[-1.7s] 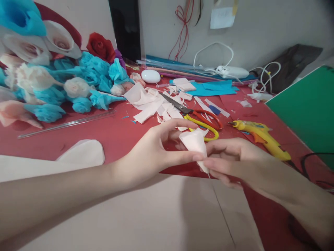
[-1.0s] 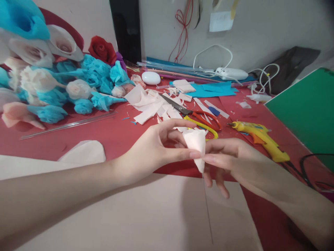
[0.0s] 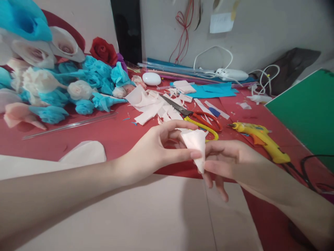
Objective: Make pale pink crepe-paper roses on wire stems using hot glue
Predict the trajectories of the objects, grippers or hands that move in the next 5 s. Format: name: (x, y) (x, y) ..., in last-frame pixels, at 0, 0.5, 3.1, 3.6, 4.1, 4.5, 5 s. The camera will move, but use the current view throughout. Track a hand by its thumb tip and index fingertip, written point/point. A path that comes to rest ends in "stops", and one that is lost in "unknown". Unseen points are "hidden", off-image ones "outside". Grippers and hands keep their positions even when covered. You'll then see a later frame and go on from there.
pale pink paper rose on wire stem: (196, 146) (203, 137) (185, 188) (185, 190) (185, 190) (235, 198) hidden
pale pink crepe-paper petal: hidden hidden hidden hidden (132, 166) (158, 147) (262, 126)
left hand: (205, 153)/(198, 132) (202, 150)/(205, 152) unknown
right hand: (197, 164)/(201, 171) (199, 154)/(197, 161) (199, 170)/(200, 175) (200, 171)/(201, 177) (198, 171)/(200, 176) (220, 165)/(234, 171) (238, 169)/(276, 169)

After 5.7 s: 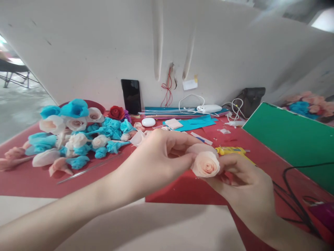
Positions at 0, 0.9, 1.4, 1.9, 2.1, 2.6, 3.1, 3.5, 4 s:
pale pink paper rose on wire stem: (207, 165) (205, 160) (201, 155) (201, 155) (200, 156) (199, 159) (200, 159) (204, 156) (212, 157)
pale pink crepe-paper petal: (198, 150) (197, 152) (195, 149) (194, 149) (193, 150) (191, 153) (190, 157) (190, 159) (192, 158)
left hand: (199, 159)/(223, 161) (202, 172)/(220, 165) (197, 162)/(203, 170) (199, 162)/(212, 161) (199, 165)/(219, 154) (191, 163)/(220, 156) (189, 163)/(213, 157) (186, 159)/(211, 157) (185, 161)/(209, 163)
right hand: (199, 167)/(216, 177) (201, 168)/(216, 174) (198, 173)/(211, 172) (201, 171)/(217, 164) (200, 171)/(213, 157) (200, 173)/(206, 153) (199, 175)/(202, 162) (199, 173)/(201, 162) (199, 179)/(201, 181)

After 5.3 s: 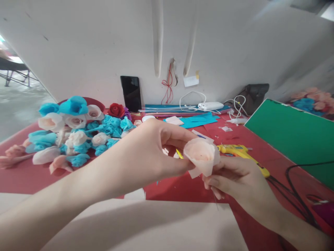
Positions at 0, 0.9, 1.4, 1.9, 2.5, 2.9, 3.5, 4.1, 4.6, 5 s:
pale pink paper rose on wire stem: (204, 155) (196, 155) (196, 154) (195, 155) (213, 144) (210, 154) (211, 155) (201, 169) (204, 183) (208, 187)
pale pink crepe-paper petal: (195, 163) (191, 157) (190, 156) (188, 156) (202, 151) (203, 160) (207, 162) (199, 174) (201, 190) (210, 198)
left hand: (190, 161)/(215, 160) (192, 168)/(212, 158) (193, 168)/(217, 163) (192, 165)/(208, 165) (196, 141)/(203, 145) (208, 174)/(215, 176) (204, 170)/(215, 154) (206, 188)/(230, 164) (211, 193)/(219, 192) (211, 191)/(226, 203)
right hand: (200, 182)/(201, 183) (194, 176)/(194, 171) (194, 179)/(195, 175) (195, 174)/(192, 173) (210, 159)/(207, 170) (209, 176)/(212, 180) (210, 178)/(212, 182) (207, 192)/(205, 189) (209, 200)/(209, 195) (216, 194)/(214, 203)

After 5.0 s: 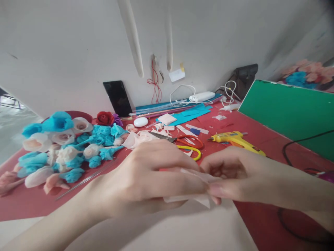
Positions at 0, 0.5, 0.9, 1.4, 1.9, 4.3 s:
pale pink paper rose on wire stem: (194, 184) (196, 183) (195, 181) (185, 169) (145, 128) (166, 168)
pale pink crepe-paper petal: (196, 196) (200, 195) (200, 192) (187, 174) (147, 129) (168, 172)
left hand: (195, 189)/(212, 199) (198, 187)/(206, 193) (197, 184)/(204, 190) (183, 169)/(192, 171) (153, 133)/(158, 130) (173, 167)/(177, 168)
right hand: (202, 190)/(204, 199) (203, 193)/(203, 201) (199, 182)/(203, 196) (201, 179)/(201, 180) (200, 157)/(191, 145) unknown

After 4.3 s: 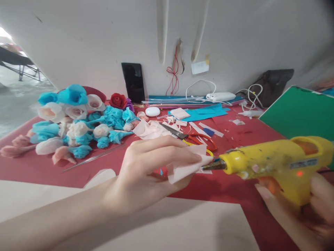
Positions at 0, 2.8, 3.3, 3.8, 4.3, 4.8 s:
pale pink paper rose on wire stem: (187, 165) (190, 170) (190, 172) (187, 166) (185, 160) (190, 164)
pale pink crepe-paper petal: (188, 169) (191, 174) (193, 175) (188, 166) (187, 161) (192, 163)
left hand: (194, 165)/(202, 167) (196, 170)/(204, 173) (199, 172)/(207, 179) (192, 170)/(194, 168) (193, 165)/(192, 164) (204, 170)/(206, 165)

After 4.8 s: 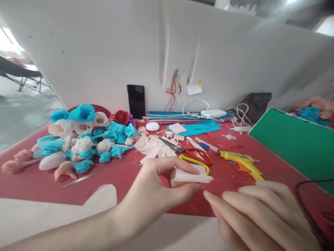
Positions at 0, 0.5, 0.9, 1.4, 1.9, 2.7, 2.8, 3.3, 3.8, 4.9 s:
pale pink paper rose on wire stem: (188, 178) (193, 187) (194, 190) (196, 197) (195, 201) (197, 205) (198, 205) (197, 203) (195, 193) (197, 190)
pale pink crepe-paper petal: (189, 177) (194, 186) (195, 188) (197, 196) (195, 203) (197, 206) (198, 206) (198, 204) hidden hidden
left hand: (200, 184)/(202, 179) (198, 193)/(207, 190) (198, 195)/(210, 192) (198, 198)/(211, 199) (199, 202)/(207, 199) (199, 204)/(209, 200) (199, 206)/(211, 201) (197, 198)/(216, 190) (212, 213)/(212, 204) (200, 201)/(212, 198)
right hand: (222, 204)/(209, 201) (211, 207)/(203, 194) (207, 206)/(202, 188) (228, 212)/(220, 202) (226, 203)/(221, 207) (224, 191)/(218, 171) (217, 198)/(210, 176) (207, 197)/(204, 195) (206, 201)/(206, 195) (218, 191)/(216, 195)

